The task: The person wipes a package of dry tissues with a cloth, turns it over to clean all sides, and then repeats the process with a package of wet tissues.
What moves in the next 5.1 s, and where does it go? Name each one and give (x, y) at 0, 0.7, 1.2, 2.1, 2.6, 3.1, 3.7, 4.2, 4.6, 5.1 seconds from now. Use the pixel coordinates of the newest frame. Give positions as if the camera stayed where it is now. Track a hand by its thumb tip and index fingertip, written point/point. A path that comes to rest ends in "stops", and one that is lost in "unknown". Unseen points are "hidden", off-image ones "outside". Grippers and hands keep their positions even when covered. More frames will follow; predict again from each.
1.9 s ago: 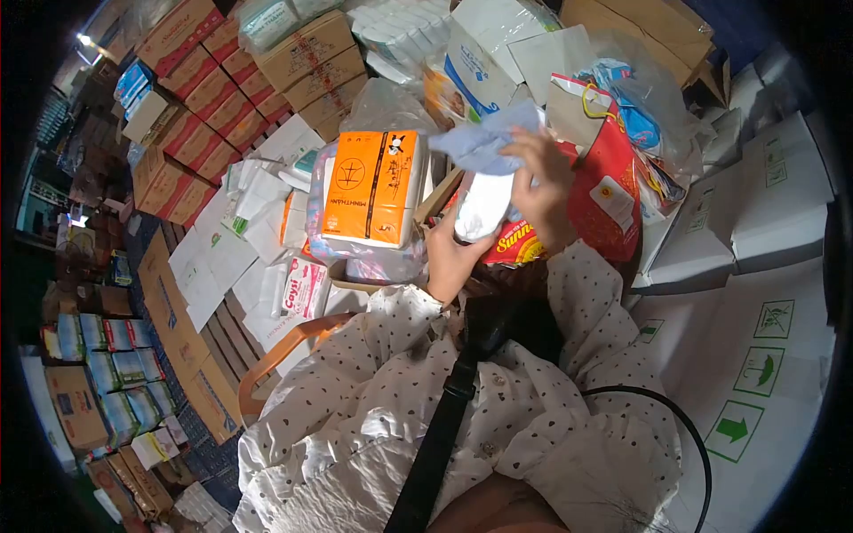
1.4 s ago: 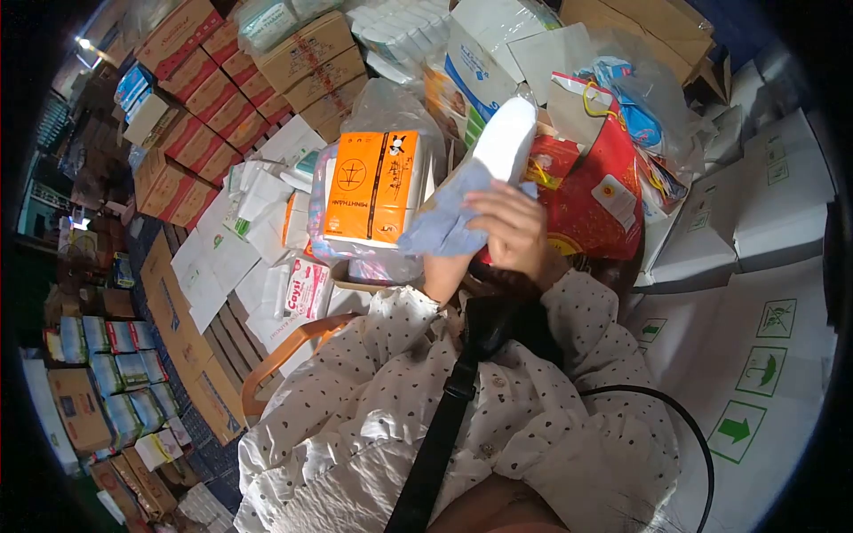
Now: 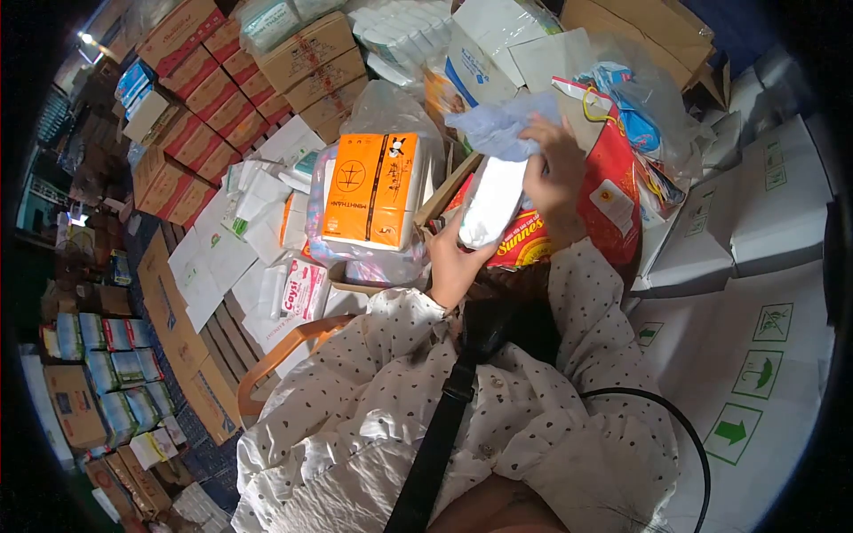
teal and white Caysi tissue pack: (498, 180) (493, 179) (492, 174) (482, 174) (484, 166) (479, 163) (425, 179) (449, 154) (461, 204) (454, 206)
light blue wiping cloth: (504, 128) (472, 168) (462, 184) (467, 153) (465, 169) (447, 195) (452, 194) (387, 213) (413, 225) (508, 181)
left hand: (496, 239)/(476, 203) (491, 235)/(470, 204) (487, 235)/(468, 208) (485, 231)/(463, 207) (483, 226)/(460, 199) (479, 230)/(462, 209) (377, 208)/(366, 197) (372, 219)/(370, 200) (397, 243)/(392, 231) (409, 250)/(399, 236)
right hand: (542, 153)/(524, 138) (519, 173)/(500, 171) (507, 193)/(489, 191) (501, 173)/(485, 164) (516, 172)/(497, 168) (499, 196)/(482, 193) (487, 201)/(473, 175) (411, 249)/(385, 206) (419, 238)/(406, 208) (505, 171)/(520, 154)

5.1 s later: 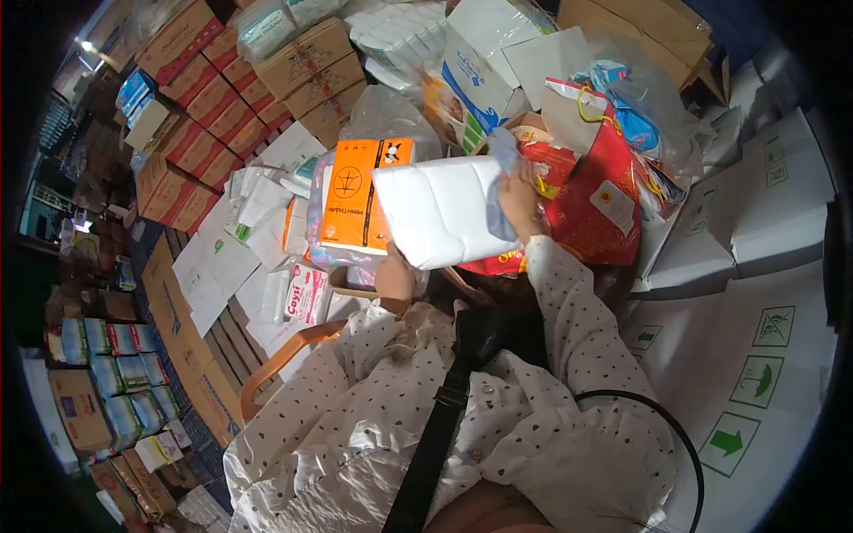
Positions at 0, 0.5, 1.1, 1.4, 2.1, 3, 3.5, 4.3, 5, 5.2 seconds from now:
teal and white Caysi tissue pack: (448, 211) (456, 210) (452, 210) (461, 206) (451, 216) (463, 221) (419, 212) stops
light blue wiping cloth: (503, 184) (419, 226) (466, 187) (397, 212) (508, 185) (530, 260) (492, 232) (491, 266) (471, 203) (477, 239)
left hand: (404, 255)/(393, 241) (404, 261)/(393, 249) (408, 261)/(395, 249) (410, 264)/(395, 251) (406, 262)/(395, 248) (419, 248)/(404, 211) (446, 271)/(452, 222) (442, 266)/(450, 221) stops
right hand: (499, 174)/(514, 156) (438, 247)/(418, 217) (453, 177)/(463, 160) (398, 223)/(382, 193) (507, 173)/(517, 161) (526, 232)/(544, 238) (488, 206)/(501, 213) (483, 230)/(496, 242) (469, 172)/(476, 186) (478, 202)/(488, 219)

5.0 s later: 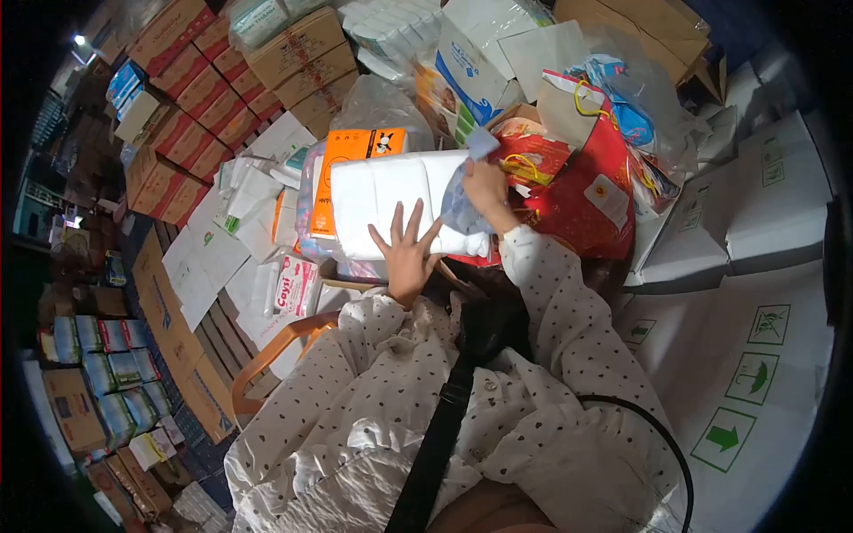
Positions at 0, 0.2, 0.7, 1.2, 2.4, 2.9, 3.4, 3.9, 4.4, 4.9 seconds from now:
teal and white Caysi tissue pack: (407, 204) (406, 203) (407, 203) (406, 203) (405, 204) (404, 204) (405, 204) (410, 201) (382, 138) (437, 216)
light blue wiping cloth: (465, 195) (470, 231) (472, 213) (470, 234) (474, 252) (474, 194) (480, 243) (480, 247) (453, 209) (384, 231)
left hand: (435, 257)/(443, 218) (436, 255)/(445, 217) (437, 254)/(445, 217) (433, 256)/(446, 219) (436, 257)/(446, 220) (436, 256)/(445, 219) (434, 256)/(445, 221) (439, 257)/(436, 210) (414, 215)/(377, 186) (379, 246)/(394, 230)
right hand: (463, 163)/(470, 177) (472, 193)/(481, 211) (468, 170)/(478, 184) (469, 194)/(480, 212) (470, 210)/(480, 225) (463, 153)/(473, 171) (472, 196)/(482, 203) (468, 207)/(469, 202) (446, 183)/(454, 171) (394, 241)/(374, 219)

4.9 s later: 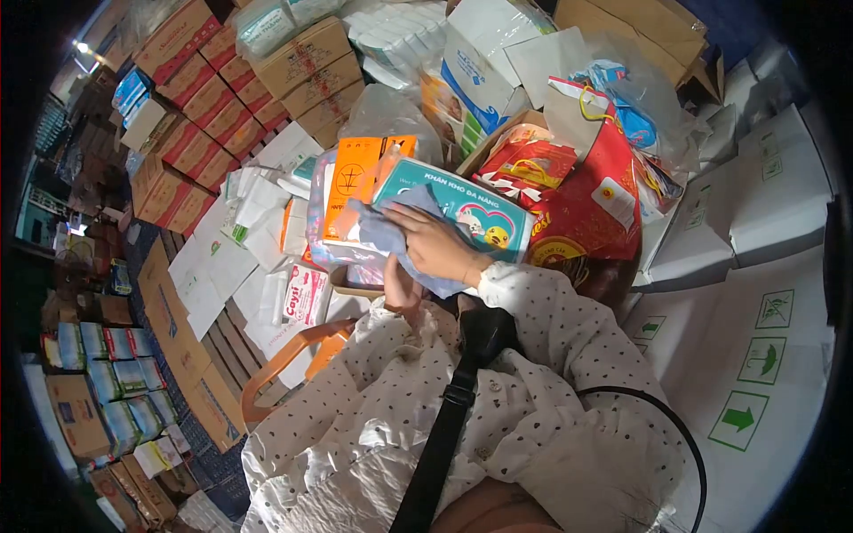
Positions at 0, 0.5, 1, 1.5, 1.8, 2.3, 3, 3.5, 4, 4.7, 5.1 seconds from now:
teal and white Caysi tissue pack: (450, 220) (434, 224) (455, 223) (451, 239) (461, 231) (456, 232) (467, 231) (462, 231) (463, 232) (466, 220) (453, 195)
light blue wiping cloth: (400, 235) (440, 171) (401, 230) (401, 190) (404, 223) (393, 178) (400, 241) (399, 188) (434, 175) (499, 173) (506, 144)
left hand: (394, 250)/(408, 235) (405, 251)/(417, 238) (420, 259)/(428, 251) (439, 267)/(438, 253) (443, 274)/(441, 260) (448, 273)/(441, 257) (448, 276)/(443, 260) (449, 273)/(447, 258) (449, 275)/(447, 259) (463, 275)/(460, 261) (457, 266)/(451, 247)
right hand: (410, 244)/(390, 223) (448, 179)/(440, 161) (406, 235)/(392, 238) (400, 181)/(391, 177) (389, 242)/(375, 242) (404, 175)/(395, 172) (402, 274)/(384, 272) (405, 184)/(395, 176) (431, 177)/(438, 178) (496, 169)/(498, 175) (515, 140)/(515, 120)

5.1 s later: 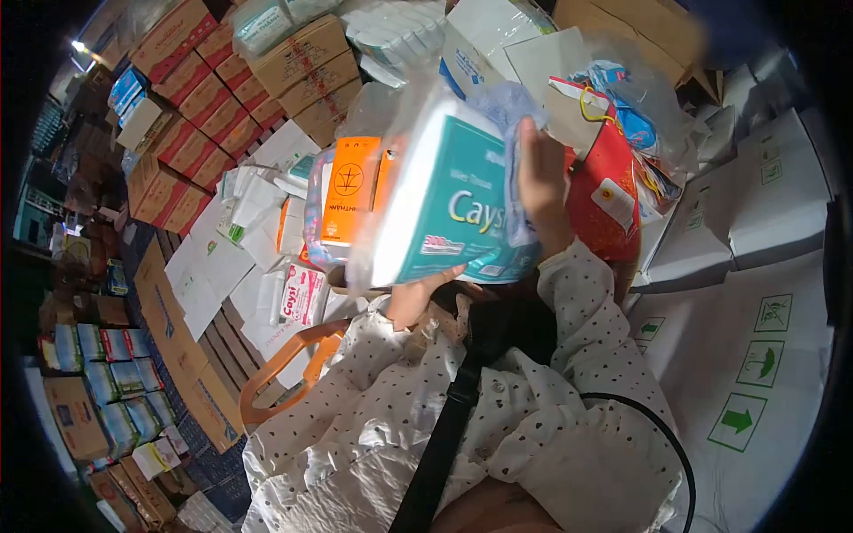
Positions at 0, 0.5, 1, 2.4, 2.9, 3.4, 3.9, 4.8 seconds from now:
teal and white Caysi tissue pack: (456, 197) (466, 216) (438, 222) (438, 234) (445, 234) (444, 225) (458, 171) (466, 196)
light blue wiping cloth: (510, 147) (505, 184) (437, 198) (450, 207) (413, 215) (492, 189) (453, 185) (513, 174)
left hand: (460, 269)/(453, 249) (480, 292)/(475, 278) (434, 256)/(438, 243) (349, 277)/(374, 268) (380, 242)/(392, 241) (395, 236)/(405, 230) (369, 225)/(391, 215) (392, 250)/(406, 240)
right hand: (519, 143)/(520, 123) (494, 129)/(494, 155) (421, 218)/(426, 210) (457, 238)/(430, 217) (402, 250)/(389, 226) (477, 204)/(474, 188) (436, 242)/(431, 208) (489, 220)/(499, 188)

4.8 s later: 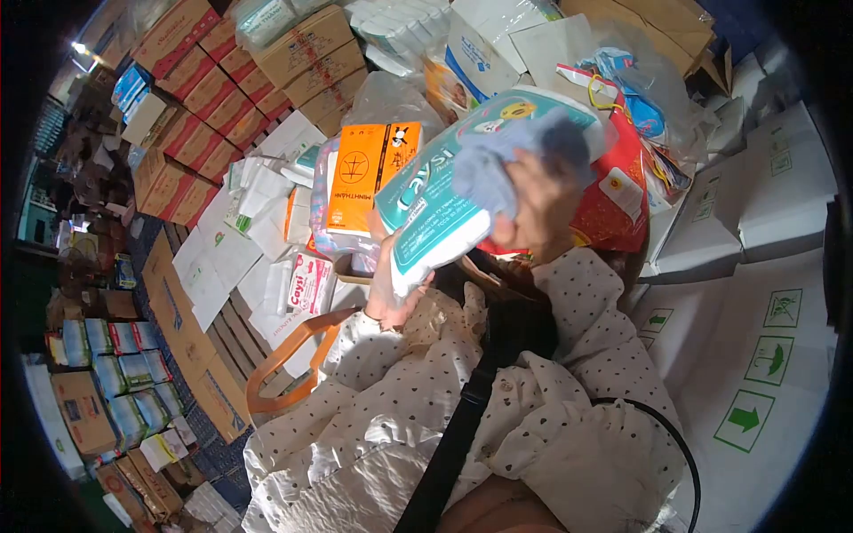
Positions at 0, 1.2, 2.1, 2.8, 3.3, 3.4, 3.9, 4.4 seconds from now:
teal and white Caysi tissue pack: (473, 184) (445, 221) (452, 214) (256, 151) (273, 192) stops
light blue wiping cloth: (517, 157) (490, 168) (517, 160) (580, 219) (655, 174) (662, 159) hidden hidden
left hand: (395, 236)/(410, 227) (411, 252)/(411, 240) (412, 258)/(406, 241) (250, 178)/(260, 171) (417, 155)/(411, 146) (461, 154)/(451, 139) (482, 150)/(475, 138) (486, 151)/(477, 143)
right hand: (492, 204)/(503, 172) (460, 185)/(459, 171) (523, 163)/(516, 146) (602, 183)/(585, 189) (673, 151)/(672, 149) (678, 137)/(679, 135) unknown

